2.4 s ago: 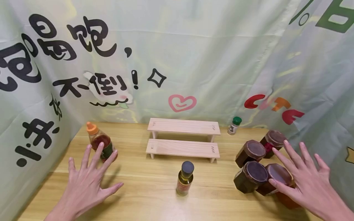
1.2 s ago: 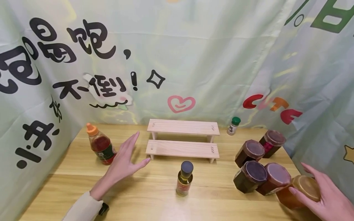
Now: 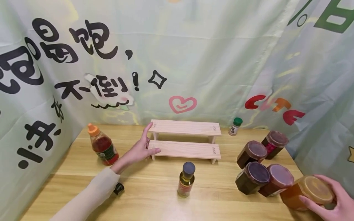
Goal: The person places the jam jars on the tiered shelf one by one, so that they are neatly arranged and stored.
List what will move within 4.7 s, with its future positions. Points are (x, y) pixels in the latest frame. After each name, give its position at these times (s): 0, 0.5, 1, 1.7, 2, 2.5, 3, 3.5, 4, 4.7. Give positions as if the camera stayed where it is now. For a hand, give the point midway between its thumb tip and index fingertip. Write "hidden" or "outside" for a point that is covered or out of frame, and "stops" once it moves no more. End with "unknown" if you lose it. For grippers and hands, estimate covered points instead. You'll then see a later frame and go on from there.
orange jam jar: (306, 193) (310, 176) (315, 156) (256, 129) (236, 124) (207, 117) (188, 117) (179, 117) stops

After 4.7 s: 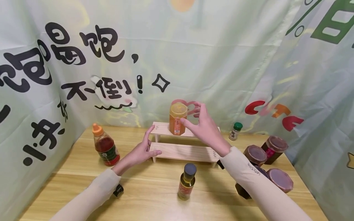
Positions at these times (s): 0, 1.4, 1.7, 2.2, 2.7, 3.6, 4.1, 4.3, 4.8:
red jam jar with white label: (279, 182) (279, 182) (279, 182) (279, 182) (281, 182) (290, 179) (303, 165) (302, 158) (280, 143)
right hand: (190, 111) (267, 143) (277, 155) (283, 174) (280, 183) (296, 177) (310, 162) (310, 155) (286, 137)

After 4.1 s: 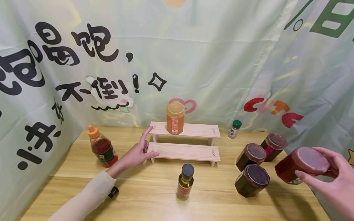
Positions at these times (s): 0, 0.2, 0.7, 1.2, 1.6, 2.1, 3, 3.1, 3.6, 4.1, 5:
red jam jar with white label: (301, 165) (301, 159) (278, 143) (246, 131) (227, 125) (209, 120) (202, 120) stops
right hand: (309, 160) (309, 153) (285, 135) (252, 124) (232, 118) (213, 113) (206, 114) (206, 114) (217, 112) (243, 119) (266, 166)

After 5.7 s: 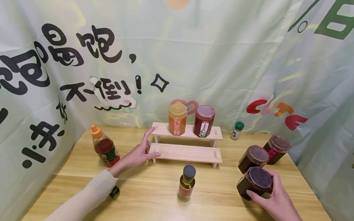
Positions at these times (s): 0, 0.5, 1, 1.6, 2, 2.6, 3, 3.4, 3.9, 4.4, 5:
blackish-purple jam jar: (254, 183) (254, 184) (252, 178) (224, 160) (204, 152) (182, 149) (175, 147) (173, 146) (170, 143) stops
right hand: (259, 181) (264, 183) (260, 175) (230, 157) (210, 150) (186, 146) (180, 146) (179, 147) (176, 148) (177, 148) (188, 146)

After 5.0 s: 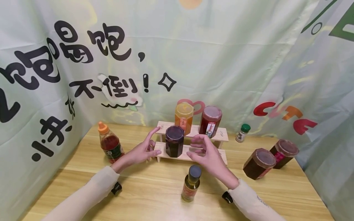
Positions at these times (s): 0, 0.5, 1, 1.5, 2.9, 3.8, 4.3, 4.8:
dark jam jar with pink label: (259, 163) (259, 163) (259, 163) (260, 163) (258, 168) (215, 153) (203, 148) (199, 146)
right hand: (193, 147) (225, 143) (265, 152) (269, 161) (261, 169) (217, 152) (205, 149) (202, 148)

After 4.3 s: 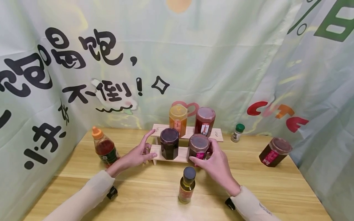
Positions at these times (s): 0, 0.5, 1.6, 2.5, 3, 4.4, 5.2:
dark jam jar with pink label: (275, 152) (275, 152) (275, 152) (275, 152) (275, 152) (273, 155) (258, 155)
right hand: (200, 150) (197, 149) (212, 151) (271, 145) (290, 144) (280, 152) (263, 152)

